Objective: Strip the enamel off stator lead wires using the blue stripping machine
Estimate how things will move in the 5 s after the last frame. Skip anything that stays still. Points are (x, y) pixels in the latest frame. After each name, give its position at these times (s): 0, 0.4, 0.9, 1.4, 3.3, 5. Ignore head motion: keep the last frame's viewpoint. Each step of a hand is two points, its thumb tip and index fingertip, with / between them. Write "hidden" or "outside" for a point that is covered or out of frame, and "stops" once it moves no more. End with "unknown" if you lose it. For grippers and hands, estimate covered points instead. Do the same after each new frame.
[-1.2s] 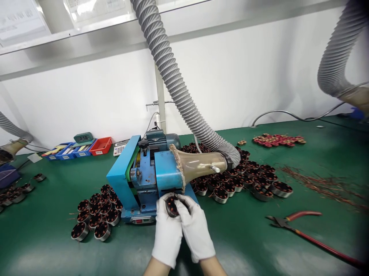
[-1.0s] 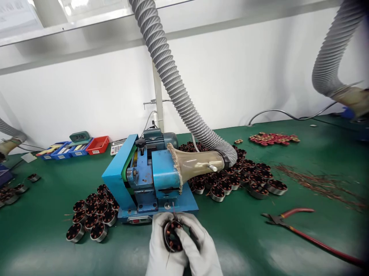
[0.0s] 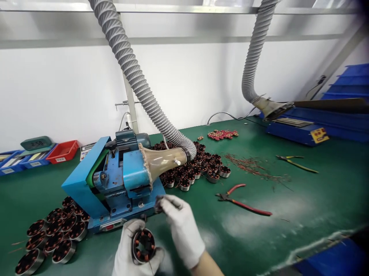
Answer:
copper-wound stator: (144, 245) (141, 215) (139, 201) (139, 201) outside hidden
copper-wound stator: (30, 263) (30, 263) (30, 263) (30, 263) (30, 263) (152, 270)
left hand: (154, 244)/(143, 225) (148, 216)/(141, 202) (148, 203)/(140, 193) (148, 203)/(141, 191) outside (161, 274)/(153, 245)
right hand: (159, 200)/(158, 198) (142, 206)/(140, 199) (142, 194)/(139, 194) (142, 193)/(139, 194) unknown

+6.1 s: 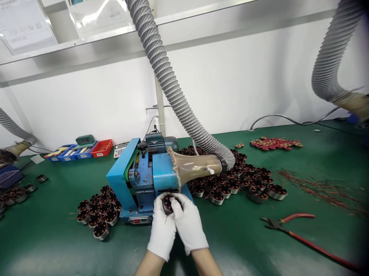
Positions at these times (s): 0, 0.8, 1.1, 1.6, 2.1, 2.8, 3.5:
copper-wound stator: (169, 204) (176, 250) (168, 227) (170, 203) (172, 222) (174, 239) (172, 230)
left hand: (173, 212)/(169, 196) (183, 255)/(174, 229) (175, 232)/(166, 213) (172, 207)/(167, 196) (177, 228)/(169, 211) (181, 251)/(171, 222) (179, 240)/(170, 217)
right hand: (174, 200)/(167, 199) (177, 213)/(177, 211) (171, 215)/(172, 208) (166, 200)/(165, 195) (168, 224)/(167, 212) (179, 222)/(175, 217) (180, 208)/(179, 205)

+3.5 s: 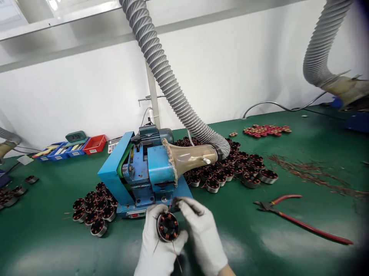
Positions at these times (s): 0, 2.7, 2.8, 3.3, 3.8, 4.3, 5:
copper-wound stator: (168, 227) outside hidden hidden hidden hidden hidden
copper-wound stator: (80, 215) (87, 275) (116, 270) (158, 257) (180, 256) (174, 229) (166, 197)
left hand: (177, 231)/(167, 209) outside/(100, 274) outside/(129, 264) outside/(160, 239) (192, 270)/(179, 235) (175, 236)/(170, 211) (171, 203)/(165, 186)
right hand: (177, 200)/(176, 197) (149, 259)/(144, 247) outside/(135, 253) (160, 268)/(157, 260) (176, 232)/(178, 239) (172, 218)/(170, 211) (168, 187)/(161, 189)

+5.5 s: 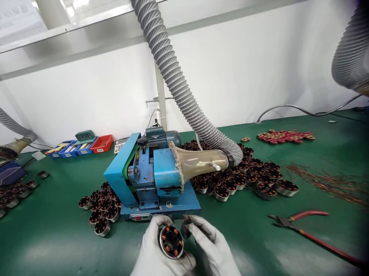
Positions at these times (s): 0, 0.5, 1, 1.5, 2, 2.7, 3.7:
copper-wound stator: (171, 241) (173, 261) (176, 248) (170, 203) (172, 226) (179, 257) (171, 205)
left hand: (187, 251)/(173, 223) (185, 274)/(174, 235) (183, 251)/(176, 226) (177, 206)/(169, 193) (178, 223)/(170, 207) (187, 260)/(181, 237) (178, 208)/(170, 196)
right hand: (188, 226)/(182, 221) (212, 213)/(205, 217) (204, 204)/(201, 203) (173, 195)/(167, 194) (174, 212)/(168, 211) (187, 201)/(185, 205) (173, 198)/(168, 197)

